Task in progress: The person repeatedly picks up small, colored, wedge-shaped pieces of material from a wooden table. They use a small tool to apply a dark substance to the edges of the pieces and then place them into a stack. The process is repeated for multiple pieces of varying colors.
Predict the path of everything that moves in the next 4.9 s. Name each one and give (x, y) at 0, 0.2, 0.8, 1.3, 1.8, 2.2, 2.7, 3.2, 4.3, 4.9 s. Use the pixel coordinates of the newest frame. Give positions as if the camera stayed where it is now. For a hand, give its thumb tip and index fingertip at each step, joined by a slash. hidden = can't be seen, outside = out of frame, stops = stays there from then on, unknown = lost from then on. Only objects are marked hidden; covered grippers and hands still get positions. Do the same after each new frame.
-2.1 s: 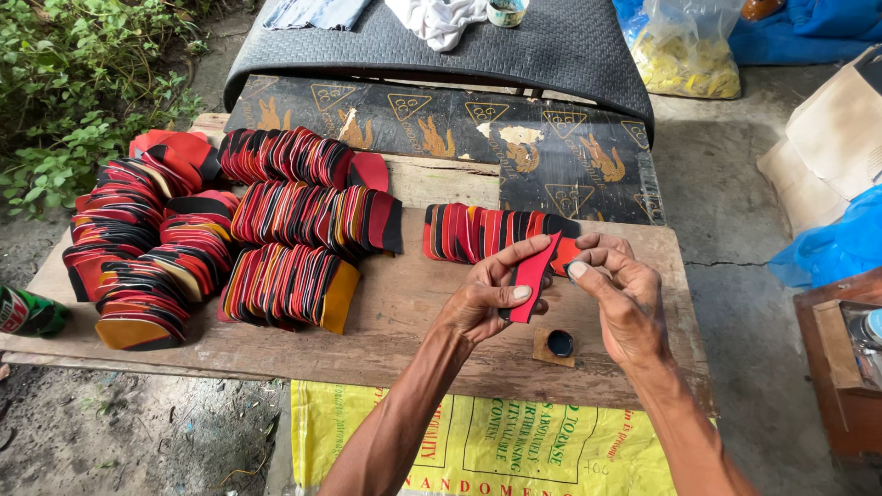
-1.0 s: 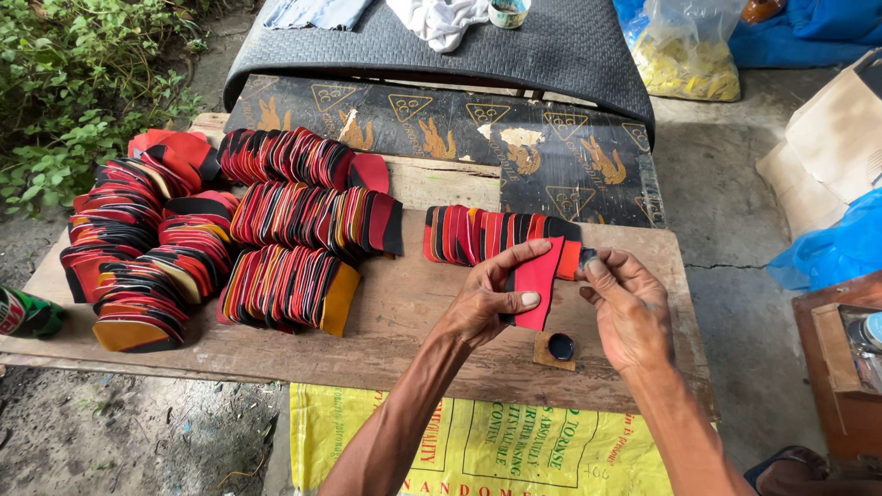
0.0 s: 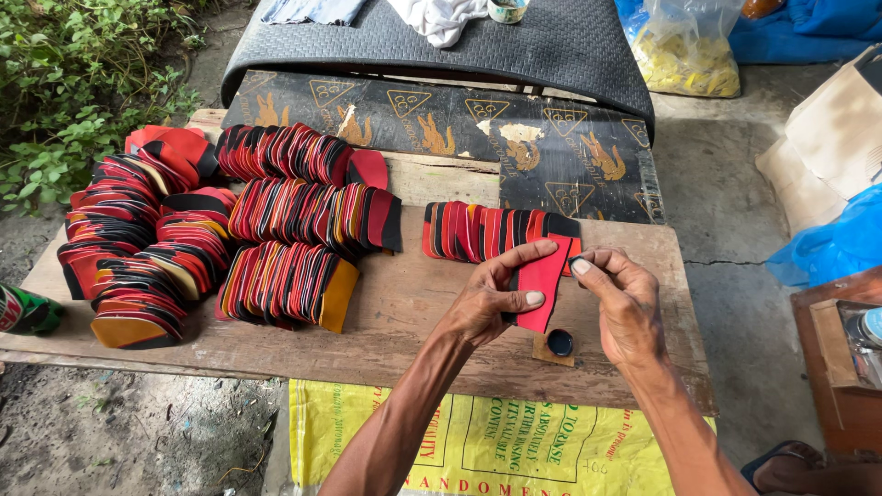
small dark applicator: (575, 262) (572, 263) (581, 257) (588, 253) (568, 268) (571, 267) (554, 284) (548, 288) (565, 261) (589, 317)
crimson wedge-shaped piece: (543, 282) (544, 283) (548, 284) (543, 287) (542, 285) (536, 278) (534, 277) (529, 266) (536, 281) (572, 231)
left hand: (540, 300)/(550, 245) (541, 302)/(551, 246) (545, 306)/(558, 250) (541, 306)/(552, 251) (541, 304)/(552, 247) (536, 295)/(547, 239) (536, 296)/(544, 237) (533, 284)/(536, 230) (538, 301)/(548, 244) (564, 232)/(558, 205)
right hand: (582, 268)/(580, 262) (580, 269)/(576, 264) (585, 261)/(581, 259) (597, 253)/(594, 249) (576, 274)/(574, 272) (578, 273)/(574, 267) (560, 292)/(558, 289) (556, 293)/(552, 288) (572, 266)/(570, 266) (595, 323)/(596, 320)

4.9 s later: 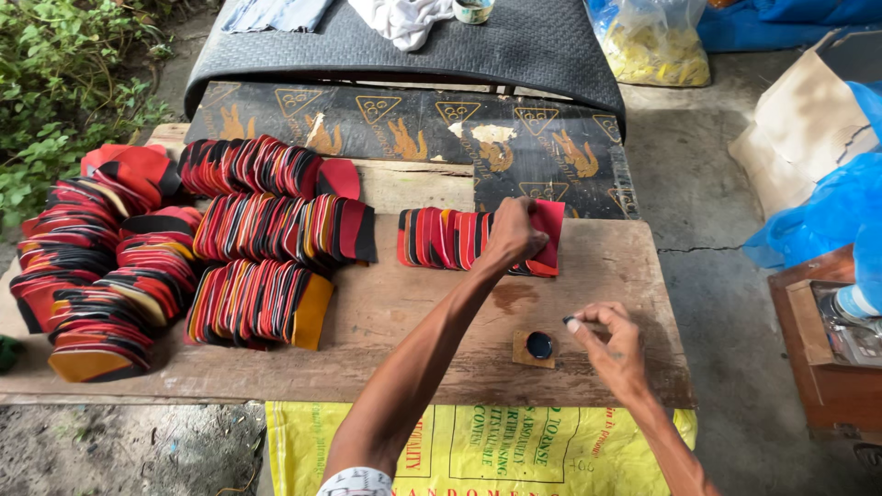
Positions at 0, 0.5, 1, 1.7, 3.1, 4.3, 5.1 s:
small dark applicator: (568, 320) (555, 333) (542, 339) (545, 343) stops
crimson wedge-shaped piece: (547, 234) (559, 244) (557, 249) (548, 255) stops
orange-red piece with black tip: hidden hidden hidden hidden (222, 314) (234, 302) (423, 321)
thick bunch of colored pieces with yellow end: (270, 303) (270, 303) (270, 303) (270, 303) (348, 321) (328, 339) (328, 339)
thin bunch of colored pieces: (204, 302) (204, 302) (204, 302) (204, 302) (204, 302) (227, 305) (415, 313)
left hand: (540, 235)/(533, 208) (547, 247)/(546, 234) (549, 246)/(540, 239) (337, 244)/(304, 209) (369, 321)/(326, 276) (246, 305)/(181, 296) (415, 321)/(397, 293)
right hand: (574, 325)/(575, 322) (558, 336)/(559, 330) (548, 344)/(548, 334) (557, 346)/(548, 337) (546, 353)/(542, 345) stops

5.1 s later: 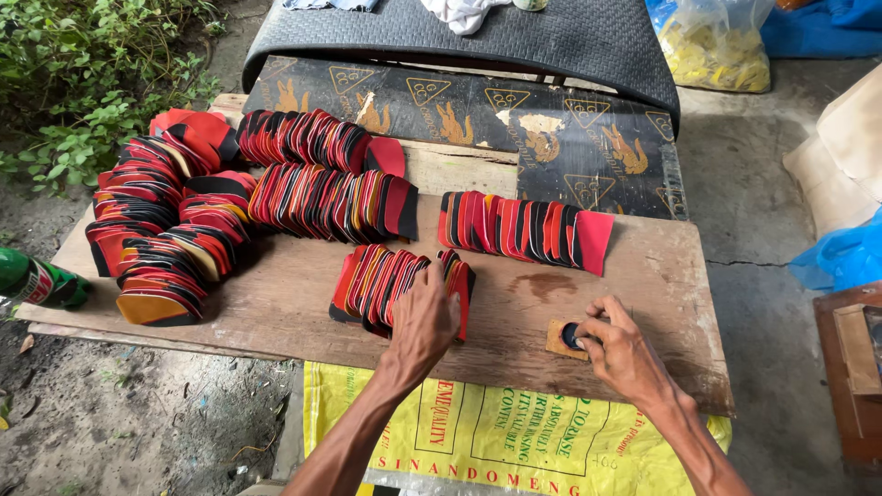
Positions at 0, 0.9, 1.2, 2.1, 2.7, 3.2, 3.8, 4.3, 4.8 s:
small dark applicator: (576, 336) (577, 335) (579, 335) (608, 306) (587, 291) (601, 272) (591, 278) (572, 293) (572, 287)
orange-red piece with black tip: (463, 296) (474, 307) (473, 302) (547, 289) (559, 291) (560, 301) (556, 297) (549, 277) (548, 279)
left hand: (451, 298)/(436, 270) (466, 292)/(483, 274) (463, 283)/(474, 252) (550, 297)/(560, 249) (562, 305)/(572, 252) (561, 314)/(576, 263) (559, 307)/(570, 255) (552, 300)/(561, 235) (549, 305)/(560, 235)
right hand: (583, 342)/(582, 331) (582, 340)/(579, 329) (586, 340)/(586, 328) (617, 316)/(616, 307) (595, 299)/(591, 295) (605, 281)/(604, 276) (596, 286)/(594, 283) (580, 302)/(575, 299) (581, 297)/(574, 294)

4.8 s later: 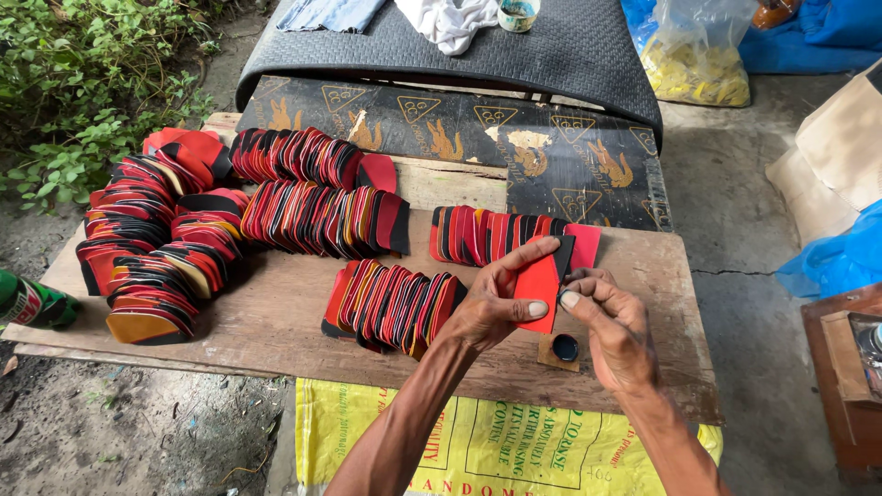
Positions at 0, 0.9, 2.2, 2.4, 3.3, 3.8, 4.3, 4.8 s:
small dark applicator: (564, 293) (563, 296) (558, 290) (568, 276) (567, 340) (566, 340) (577, 288) (563, 304)
orange-red piece with black tip: (540, 285) (538, 278) (533, 271) (540, 280) (523, 269) (523, 268) (546, 276) (543, 269)
left hand: (542, 311)/(552, 243) (539, 314)/(550, 236) (538, 306)/(544, 230) (542, 314)/(553, 237) (525, 294)/(529, 227) (528, 294)/(532, 227) (546, 312)/(557, 233) (545, 302)/(552, 226)
right hand: (572, 303)/(565, 301) (571, 305)/(565, 303) (567, 297)/(556, 296) (576, 283)/(568, 274) (575, 340)/(568, 332) (577, 341)/(567, 331) (588, 292)/(581, 284) (572, 310)/(565, 308)

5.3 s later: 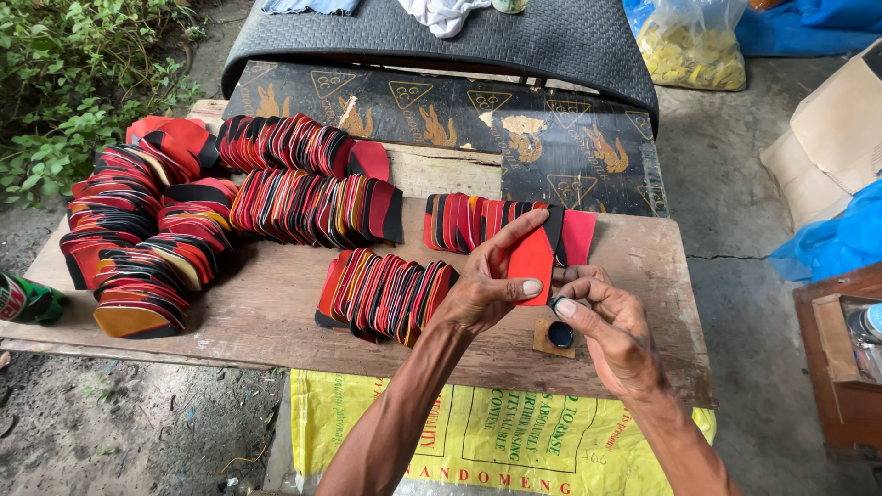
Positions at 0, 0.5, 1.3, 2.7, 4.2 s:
small dark applicator: (558, 302) (573, 267) (627, 240) (615, 307) (560, 325)
orange-red piece with black tip: (533, 259) (541, 277) (562, 287) (591, 239) (574, 230)
left hand: (535, 291)/(542, 217) (539, 314)/(556, 234) (548, 320)/(577, 250) (574, 279)/(572, 235) (452, 284)/(464, 268)
right hand: (567, 308)/(559, 306) (579, 276)/(576, 271) (635, 244)/(640, 240) (622, 310)/(621, 306) (567, 328)/(564, 320)

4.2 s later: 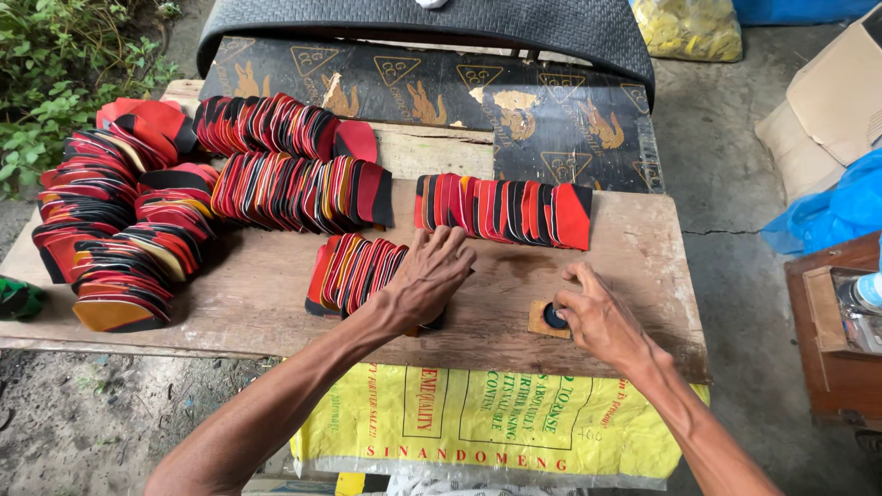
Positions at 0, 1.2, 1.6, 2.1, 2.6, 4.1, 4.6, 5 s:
small dark applicator: (558, 311) (568, 273) (559, 271) (576, 252) (567, 264) (551, 291) (577, 249) (623, 242)
red piece with wide black band: hidden (531, 281) (532, 280) (537, 290) (536, 283) (528, 254) (541, 276) (550, 261)
left hand: (447, 273)/(459, 256) (533, 301)/(542, 245) (534, 299)/(543, 244) (536, 312)/(550, 256) (535, 310)/(550, 249) (529, 285)/(538, 219) (537, 314)/(555, 242) (541, 286)/(559, 232)
right hand: (565, 314)/(563, 307) (576, 279)/(575, 271) (567, 280)/(564, 278) (586, 258)/(581, 257) (575, 271)/(571, 268) (557, 300)/(553, 298) (585, 255)/(581, 253) (631, 249)/(637, 245)

